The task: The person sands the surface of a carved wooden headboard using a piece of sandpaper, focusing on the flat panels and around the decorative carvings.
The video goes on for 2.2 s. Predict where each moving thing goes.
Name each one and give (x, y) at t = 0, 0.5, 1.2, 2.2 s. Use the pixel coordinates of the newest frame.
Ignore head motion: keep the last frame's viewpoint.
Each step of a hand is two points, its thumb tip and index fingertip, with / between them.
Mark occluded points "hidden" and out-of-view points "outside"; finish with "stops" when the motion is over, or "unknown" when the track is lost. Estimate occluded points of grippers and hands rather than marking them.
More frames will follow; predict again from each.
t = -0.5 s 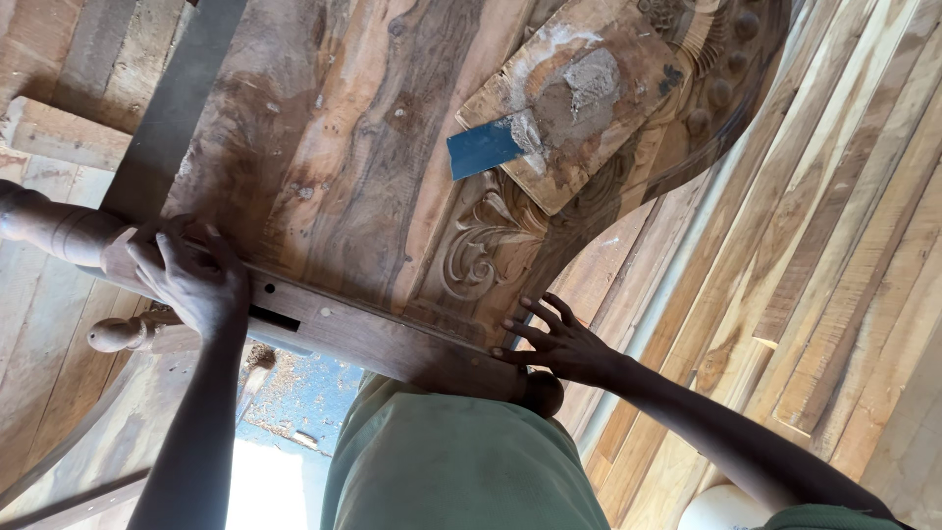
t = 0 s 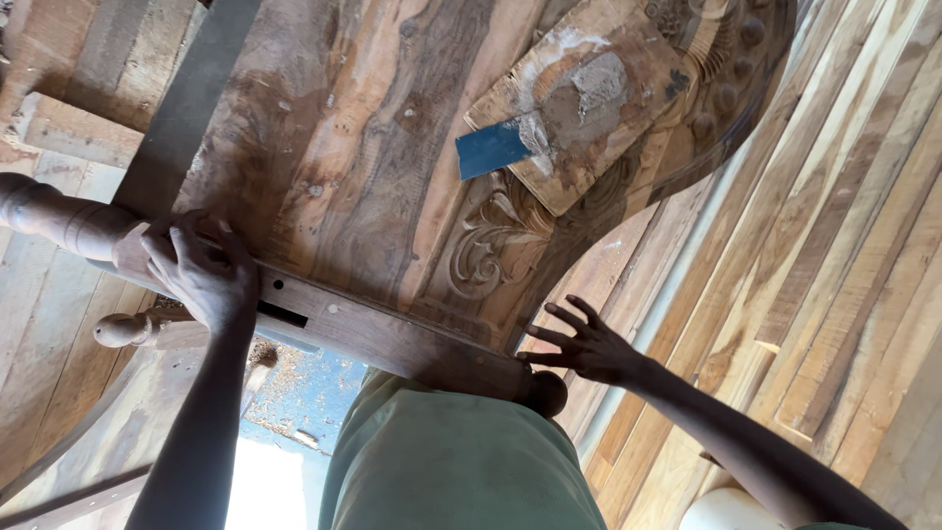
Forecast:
right hand: (566, 348)/(523, 357) (526, 365)/(505, 357) (525, 360)/(497, 351) (524, 363)/(505, 342)

